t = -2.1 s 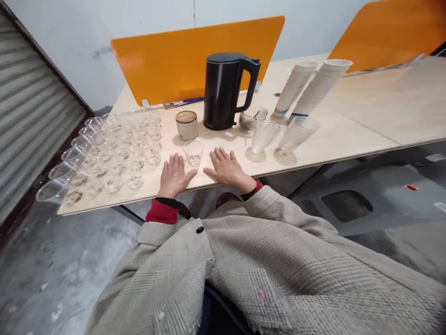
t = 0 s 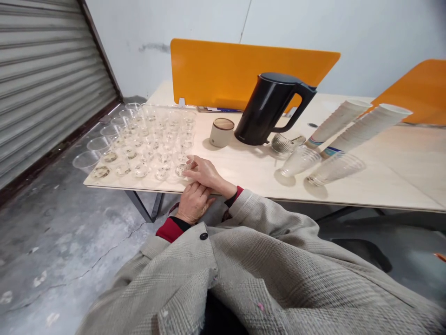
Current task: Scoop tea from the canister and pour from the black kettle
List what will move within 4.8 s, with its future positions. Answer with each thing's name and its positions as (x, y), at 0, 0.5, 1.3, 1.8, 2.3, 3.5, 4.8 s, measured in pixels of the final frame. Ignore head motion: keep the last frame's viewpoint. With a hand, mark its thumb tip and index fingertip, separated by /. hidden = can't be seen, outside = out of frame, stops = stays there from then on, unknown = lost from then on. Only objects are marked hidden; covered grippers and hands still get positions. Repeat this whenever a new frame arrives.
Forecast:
clear plastic cup: (304, 157) (304, 157) (311, 154) (311, 154) (314, 151) (230, 153) (229, 157)
left hand: (213, 197)/(212, 189) (215, 191)/(214, 182) (244, 180)/(242, 175) (244, 180)/(242, 175) (244, 181)/(242, 175) (222, 174)/(221, 170) (235, 180)/(242, 172)
right hand: (182, 173)/(185, 163) (272, 160)/(273, 151) (313, 157)/(304, 163) (315, 156)/(306, 161) (320, 146)/(314, 156) (232, 157)/(230, 152) (216, 131)/(222, 115)

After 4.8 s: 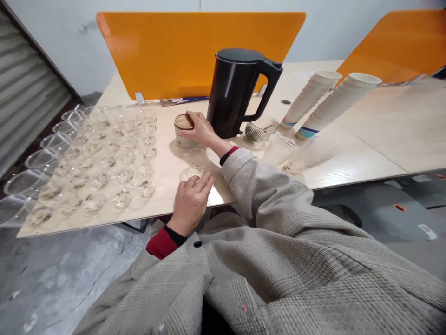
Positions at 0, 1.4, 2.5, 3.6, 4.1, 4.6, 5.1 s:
beige ceramic tea canister: (185, 135) (207, 189) (201, 186) (201, 187) (203, 188) (204, 188) (204, 192)
round wooden lid: (184, 122) (210, 178) (207, 177) (237, 171) stops
long golden spoon: (265, 128) (265, 128) (265, 128) (265, 128) (263, 128) (278, 139) (227, 171)
left hand: (207, 191)/(213, 179) (206, 201)/(194, 183) (212, 198)/(189, 173) (211, 198)/(188, 173) (213, 200)/(188, 174) (214, 201)/(190, 175) (215, 204)/(189, 177)
right hand: (180, 133)/(183, 112) (200, 197)/(205, 161) (195, 189)/(202, 161) (271, 129)/(280, 116) (274, 121)/(269, 124) (328, 137)/(319, 136) (240, 173)/(231, 177)

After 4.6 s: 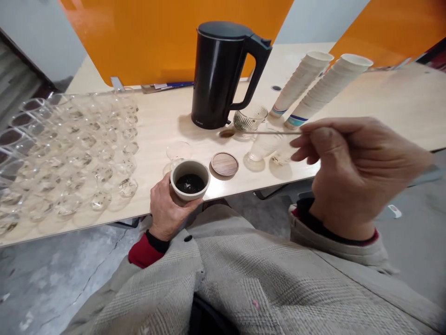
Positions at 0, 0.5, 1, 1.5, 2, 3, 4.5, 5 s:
long golden spoon: (261, 132) (209, 166) (205, 163) (200, 176) (205, 165) (210, 148) (253, 115) (254, 116)
right hand: (315, 129)/(304, 128) (223, 170)/(213, 175) (222, 163)/(212, 171) (211, 174)/(206, 180) (224, 154)/(221, 164) (239, 132)/(235, 142) (262, 108)/(255, 115) (249, 121)/(252, 114)

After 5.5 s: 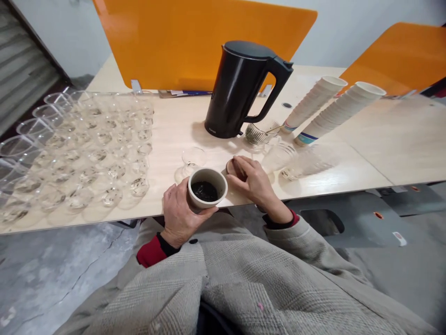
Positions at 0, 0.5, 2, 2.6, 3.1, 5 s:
beige ceramic tea canister: (206, 191) (206, 193) (203, 125) (195, 130) (189, 134) (190, 133)
round wooden lid: (236, 169) (214, 186) (206, 108) (196, 115) (189, 120) (191, 120)
left hand: (217, 206)/(192, 178) (219, 205)/(197, 179) (188, 187)/(184, 173) (191, 188)/(189, 178) (190, 188)/(189, 179) (187, 187)/(188, 181)
right hand: (228, 174)/(230, 157) (203, 201)/(200, 166) (197, 122)/(200, 99) unknown

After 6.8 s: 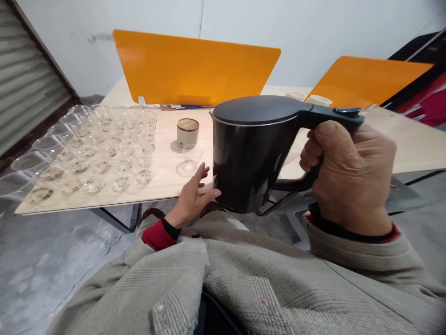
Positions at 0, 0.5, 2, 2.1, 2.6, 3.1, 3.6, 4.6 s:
black electric kettle: (251, 154) (246, 164) (229, 159) (229, 159) (229, 158) (229, 157) (229, 157) (233, 160)
left hand: (218, 190)/(207, 163) (243, 188)/(234, 175) (227, 176)/(229, 173) (227, 176)/(229, 173) (226, 175)/(230, 172) (227, 175)/(228, 173) (232, 178)/(228, 172) (230, 180)/(231, 177)
right hand: (316, 127)/(319, 142) (274, 102)/(279, 113) (231, 103)/(233, 111) (232, 102)/(233, 111) (230, 102)/(231, 108) (232, 101)/(235, 110) (251, 100)/(254, 109) (235, 106)/(240, 113)

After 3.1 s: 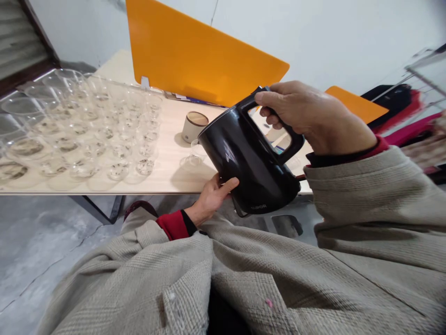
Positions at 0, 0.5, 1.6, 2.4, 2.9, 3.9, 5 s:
black electric kettle: (248, 158) (249, 158) (250, 162) (252, 161) (251, 160) (247, 94) (232, 106)
left hand: (241, 176)/(236, 174) (244, 179)/(235, 173) (243, 181)/(237, 178) (244, 180)/(238, 175) (249, 183)/(238, 174) (189, 163)/(185, 157) (191, 165)/(189, 160)
right hand: (258, 102)/(263, 111) (280, 105)/(284, 114) (260, 107)/(266, 116) (258, 105)/(264, 113) (278, 109)/(285, 117) (286, 65)/(276, 73) (256, 92)/(257, 92)

